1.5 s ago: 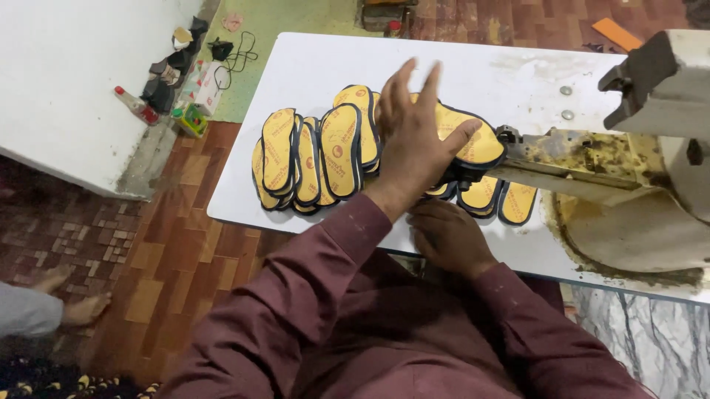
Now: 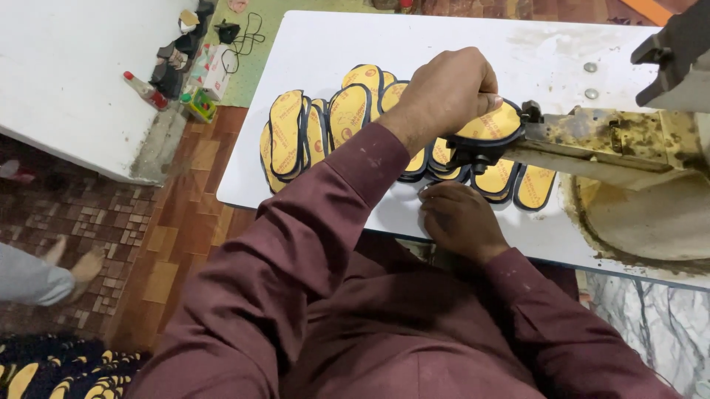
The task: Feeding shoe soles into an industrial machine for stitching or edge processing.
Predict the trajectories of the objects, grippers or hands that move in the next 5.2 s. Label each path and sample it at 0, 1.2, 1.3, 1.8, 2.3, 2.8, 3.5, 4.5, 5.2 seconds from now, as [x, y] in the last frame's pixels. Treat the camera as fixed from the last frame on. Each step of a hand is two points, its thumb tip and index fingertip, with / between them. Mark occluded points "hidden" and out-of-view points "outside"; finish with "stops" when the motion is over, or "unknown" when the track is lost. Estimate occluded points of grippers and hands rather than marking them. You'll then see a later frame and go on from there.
yellow shoe sole with black edge: [472, 120] [492, 153] [495, 146] [494, 115] [490, 111] [493, 110] [491, 91] [451, 95] [476, 120]
left hand: [496, 101]/[486, 114] [479, 119]/[461, 144] [482, 118]/[458, 112] [481, 94]/[457, 91] [491, 93]/[457, 93] [503, 120]/[482, 110] [492, 108]/[471, 111] [482, 113]/[445, 115] [502, 109]/[505, 102]

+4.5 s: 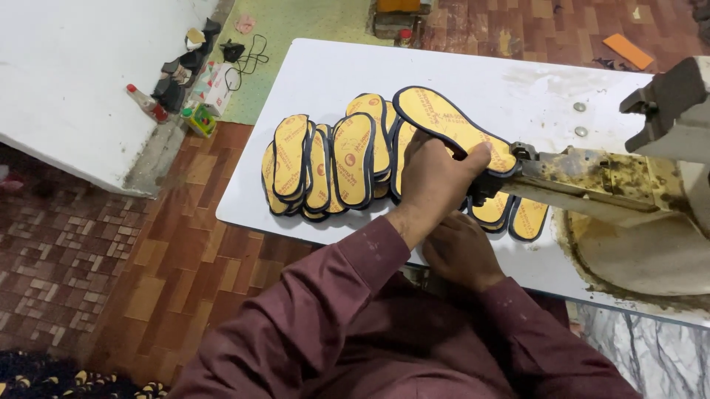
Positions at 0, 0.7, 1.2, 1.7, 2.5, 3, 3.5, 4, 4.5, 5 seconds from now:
yellow shoe sole with black edge: [455, 130] [477, 154] [481, 155] [480, 159] [505, 193] [502, 167] [417, 95] [369, 102] [358, 89] [350, 101]
yellow shoe sole with black edge: [353, 160] [353, 160] [353, 160] [353, 160] [353, 160] [353, 160] [353, 160] [353, 160] [353, 160] [394, 164]
left hand: [484, 149]/[447, 147] [502, 145]/[505, 138] [503, 140]/[506, 139] [497, 145]/[497, 150] [502, 170]/[476, 163] [493, 152]/[474, 135] [415, 95]/[426, 81] [364, 84]/[361, 92] [348, 83]/[318, 76] [410, 162]/[385, 94]

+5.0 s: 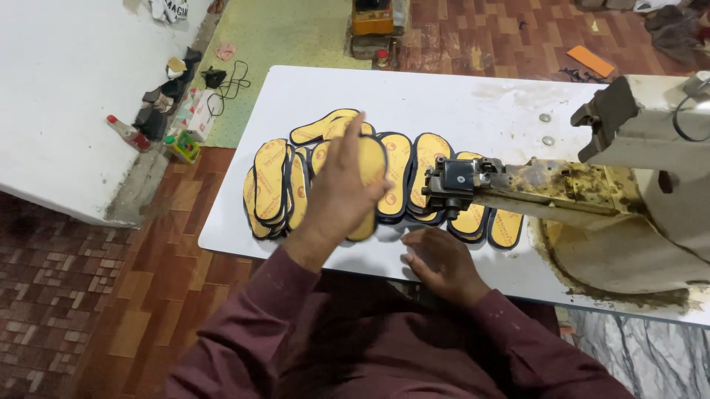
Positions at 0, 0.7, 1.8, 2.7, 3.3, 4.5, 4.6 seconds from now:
yellow shoe sole with black edge: [364, 186] [402, 220] [433, 187] [465, 175] [465, 163] [437, 139] [435, 139]
left hand: [383, 181]/[355, 118] [364, 176]/[396, 185] [441, 184]/[423, 173] [464, 168]/[444, 162] [467, 159]/[449, 160] [443, 144]/[420, 152] [447, 147]/[423, 157]
right hand: [405, 256]/[403, 242] [397, 244]/[402, 234] [510, 225]/[459, 237] [450, 245]/[458, 260] [440, 251]/[450, 254] stops

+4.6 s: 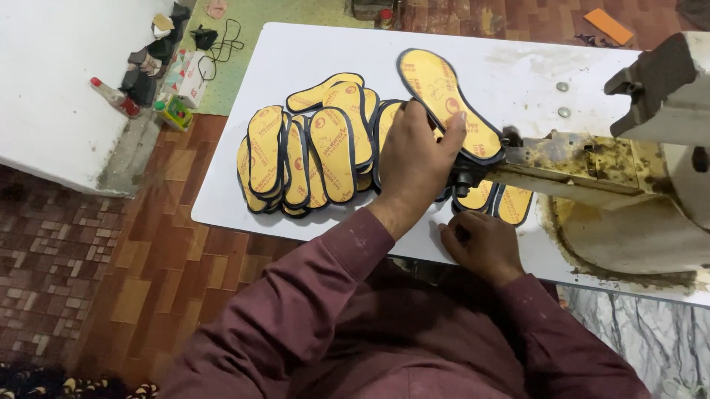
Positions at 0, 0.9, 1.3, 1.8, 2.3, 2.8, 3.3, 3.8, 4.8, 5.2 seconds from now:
yellow shoe sole with black edge: [448, 105] [462, 144] [466, 143] [458, 175] [475, 173] [473, 133] [447, 115] [432, 130] [453, 174] [485, 165]
left hand: [460, 115]/[432, 127] [480, 132]/[483, 120] [481, 132]/[482, 128] [485, 136]/[458, 143] [484, 162]/[454, 144] [476, 130]/[452, 119] [460, 116]/[429, 123] [455, 132]/[347, 109] [479, 129]/[457, 137] [474, 140]/[448, 140]
right hand: [441, 228]/[450, 232] [443, 229]/[452, 231] [441, 228]/[452, 231] [443, 229]/[452, 233] [444, 224]/[467, 188] [448, 216]/[468, 190] stops

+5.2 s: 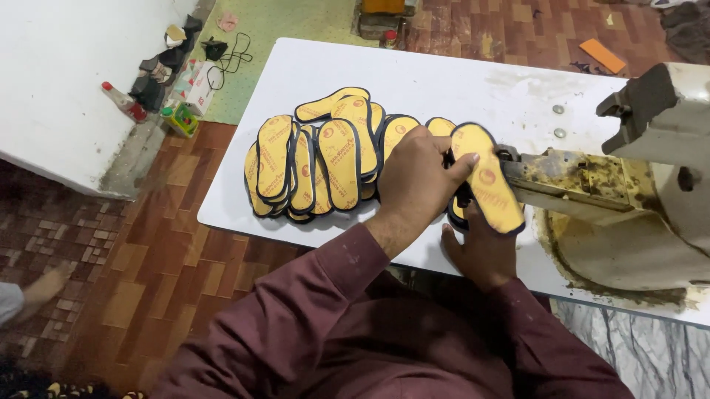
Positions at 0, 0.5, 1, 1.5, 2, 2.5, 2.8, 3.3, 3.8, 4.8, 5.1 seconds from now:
yellow shoe sole with black edge: [487, 178] [445, 120] [359, 78] [355, 84] stops
yellow shoe sole with black edge: [339, 164] [339, 164] [339, 164] [339, 164] [439, 200] [445, 196] [454, 213] [446, 196] [482, 166] [492, 161] [483, 156]
left hand: [476, 155]/[452, 154] [436, 106]/[436, 115] [363, 64]/[340, 73] [356, 155]/[318, 106] [420, 226]/[399, 141] [443, 198]/[442, 169] [453, 216]/[451, 185] [439, 214]/[427, 160] [470, 160]/[452, 142] [479, 164]/[463, 142] [479, 158]/[463, 143]
right hand: [449, 227]/[467, 200] [449, 228]/[467, 202] [449, 229]/[467, 203] [450, 229]/[467, 205] [462, 221]/[466, 195] [489, 200]/[450, 211] [476, 222]/[444, 217] [483, 211]/[453, 226] [476, 223]/[487, 234] [473, 226]/[489, 214] [471, 225]/[487, 212]

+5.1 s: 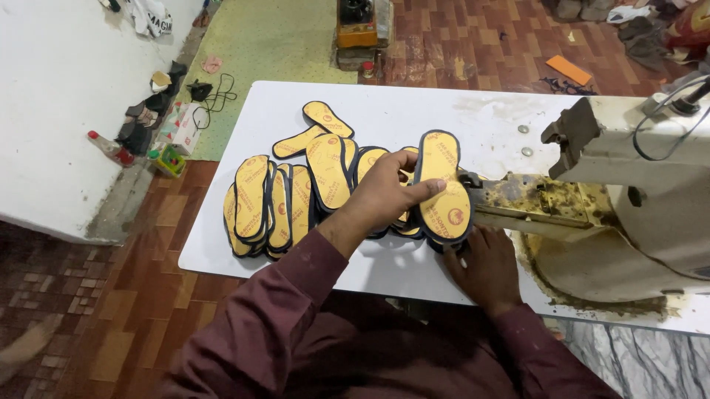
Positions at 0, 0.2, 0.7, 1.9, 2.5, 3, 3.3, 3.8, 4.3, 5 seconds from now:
yellow shoe sole with black edge: [442, 186] [440, 176] [425, 157] [416, 191] [426, 215] [445, 204] [443, 185] [433, 156] [424, 172] [431, 171]
left hand: [443, 186]/[429, 171] [440, 174]/[427, 173] [426, 160]/[401, 169] [443, 183]/[440, 173] [441, 188]/[422, 175] [443, 199]/[408, 170] [440, 188]/[412, 170] [433, 161]/[409, 158] [430, 179]/[403, 185] [437, 181]/[410, 172]

